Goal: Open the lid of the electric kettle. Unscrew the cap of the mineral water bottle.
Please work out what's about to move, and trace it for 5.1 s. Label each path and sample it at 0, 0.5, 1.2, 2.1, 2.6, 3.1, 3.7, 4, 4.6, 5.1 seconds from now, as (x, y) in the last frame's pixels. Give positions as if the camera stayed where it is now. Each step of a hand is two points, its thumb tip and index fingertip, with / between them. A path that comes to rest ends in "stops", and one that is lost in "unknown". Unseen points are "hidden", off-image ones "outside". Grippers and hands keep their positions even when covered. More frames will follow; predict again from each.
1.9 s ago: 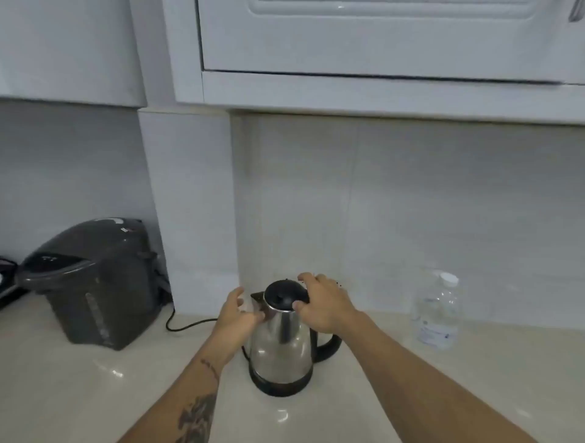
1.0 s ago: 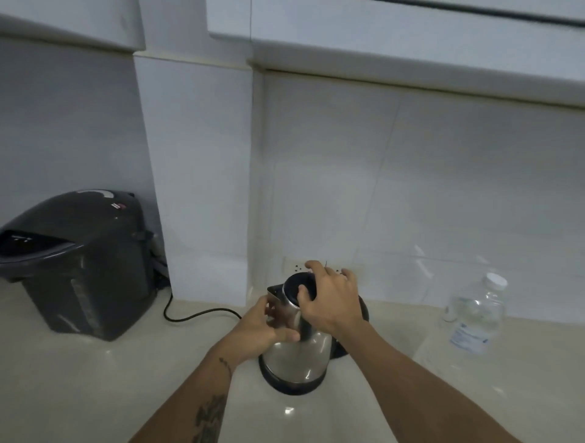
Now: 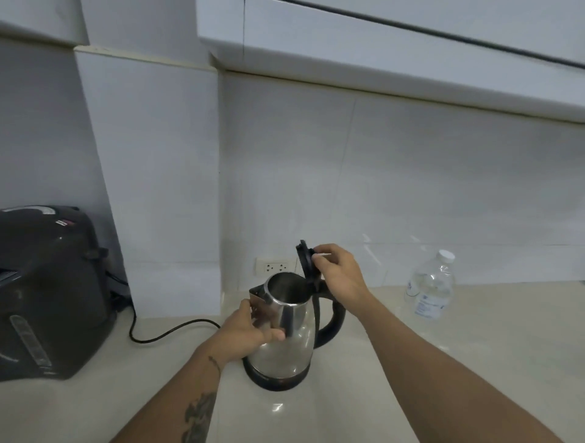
stainless steel electric kettle: (283, 335) (289, 334) (300, 322) (295, 427) (293, 416) (293, 417) (299, 406) stops
clear plastic water bottle: (430, 302) (430, 302) (430, 302) (430, 302) (430, 302) (430, 302) (430, 302) (430, 302) (439, 323) (447, 386)
white bottle cap: (446, 256) (446, 256) (446, 256) (446, 256) (446, 256) (446, 256) (446, 256) (446, 256) (459, 273) (483, 312)
left hand: (286, 333)/(268, 305) (289, 333)/(267, 304) (289, 324)/(277, 296) outside/(267, 404) (294, 441)/(264, 386) (276, 419)/(257, 365) (405, 291)/(414, 276) (453, 278)/(458, 266) (445, 317)/(431, 286) (489, 374)/(448, 310)
right hand: (316, 256)/(312, 253) (356, 278)/(341, 279) (347, 296)/(339, 288) (366, 378)/(353, 367) (363, 376)/(351, 360) (363, 385)/(358, 355) (485, 299)/(466, 272) (457, 275)/(452, 244) (449, 275)/(458, 274) (465, 316)/(480, 316)

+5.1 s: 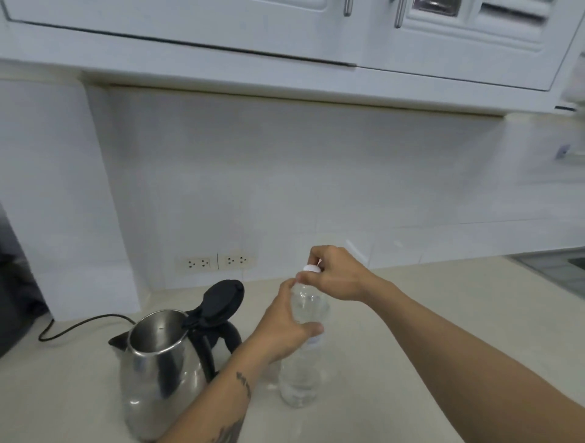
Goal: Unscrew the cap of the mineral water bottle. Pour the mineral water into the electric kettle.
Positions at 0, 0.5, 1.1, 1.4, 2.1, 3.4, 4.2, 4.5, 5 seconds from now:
clear plastic water bottle: (304, 343) (299, 350) (301, 346) (300, 346) (302, 342) (319, 337) (320, 350) (325, 340) (261, 381)
white bottle cap: (312, 270) (306, 282) (307, 275) (305, 279) (356, 363) hidden hidden (351, 402) (351, 402)
left hand: (321, 323)/(300, 275) (320, 336)/(298, 285) (319, 331)/(298, 281) (317, 331)/(295, 281) (319, 332)/(296, 284) (330, 296)/(314, 274) (324, 302)/(309, 283) (291, 279)/(297, 271) (172, 404)/(187, 385)
right hand: (297, 275)/(313, 275) (291, 284)/(308, 285) (297, 281)/(311, 278) (322, 279)/(295, 279) (355, 368)/(349, 357) (306, 349)/(333, 303) (311, 328)/(340, 278) (311, 311)/(342, 248) (221, 325)/(229, 265)

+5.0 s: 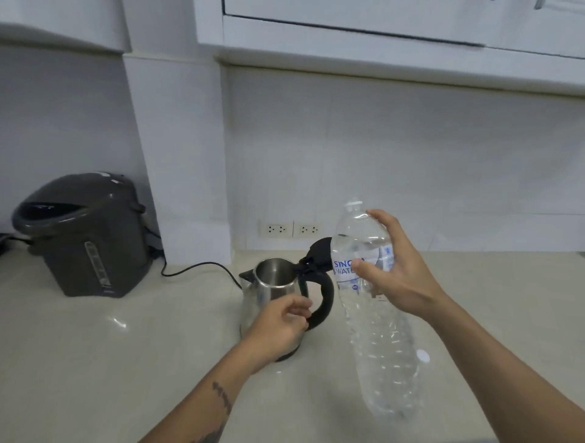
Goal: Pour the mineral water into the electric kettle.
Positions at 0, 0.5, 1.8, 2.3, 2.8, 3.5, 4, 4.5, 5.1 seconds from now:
clear plastic water bottle: (377, 313) (365, 335) (376, 340) (380, 342) (383, 341) (386, 340) (391, 339) (394, 339) (388, 336)
left hand: (300, 323)/(313, 310) (262, 312)/(232, 282) (276, 328)/(251, 290) stops
right hand: (357, 262)/(365, 215) (325, 285)/(317, 242) (321, 292)/(307, 257) (324, 292)/(310, 257) (327, 292)/(312, 258) (327, 292)/(312, 256) (330, 292)/(316, 254) (333, 290)/(318, 255) (322, 291)/(311, 252)

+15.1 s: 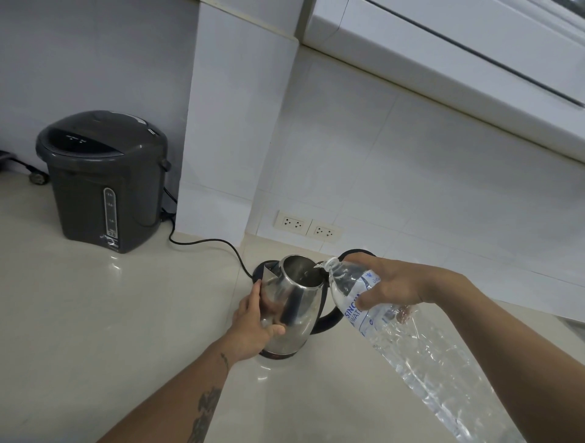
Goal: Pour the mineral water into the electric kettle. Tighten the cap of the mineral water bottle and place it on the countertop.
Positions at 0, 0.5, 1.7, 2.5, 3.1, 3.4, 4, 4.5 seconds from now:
clear plastic water bottle: (426, 353) (425, 352) (384, 340) (450, 313) (413, 286) (408, 282) (413, 284) (416, 284)
left hand: (283, 327)/(257, 279) (283, 326)/(258, 279) (282, 329)/(260, 280) (413, 291)/(432, 270) (405, 311)/(399, 274) (393, 292)/(394, 262) (424, 294)/(406, 265) (431, 293)/(409, 267)
right hand: (357, 304)/(343, 265) (355, 304)/(341, 265) (349, 288)/(347, 238) (447, 290)/(485, 249) (408, 282)/(429, 243) (411, 284)/(424, 241) (418, 364)/(408, 343) (420, 377)/(417, 373)

